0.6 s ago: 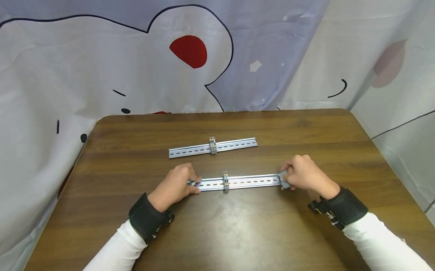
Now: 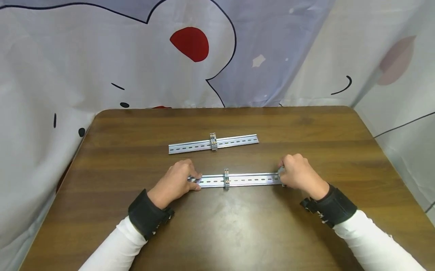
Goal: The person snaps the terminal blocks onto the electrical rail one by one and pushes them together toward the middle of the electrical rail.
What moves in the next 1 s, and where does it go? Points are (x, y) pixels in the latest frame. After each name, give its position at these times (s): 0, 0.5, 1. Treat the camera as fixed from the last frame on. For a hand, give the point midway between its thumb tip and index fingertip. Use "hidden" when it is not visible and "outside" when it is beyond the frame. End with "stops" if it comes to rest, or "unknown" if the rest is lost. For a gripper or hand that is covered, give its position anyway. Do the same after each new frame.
gray terminal block: (281, 175) (283, 179) (260, 178)
right hand: (279, 170) (274, 170) (256, 173)

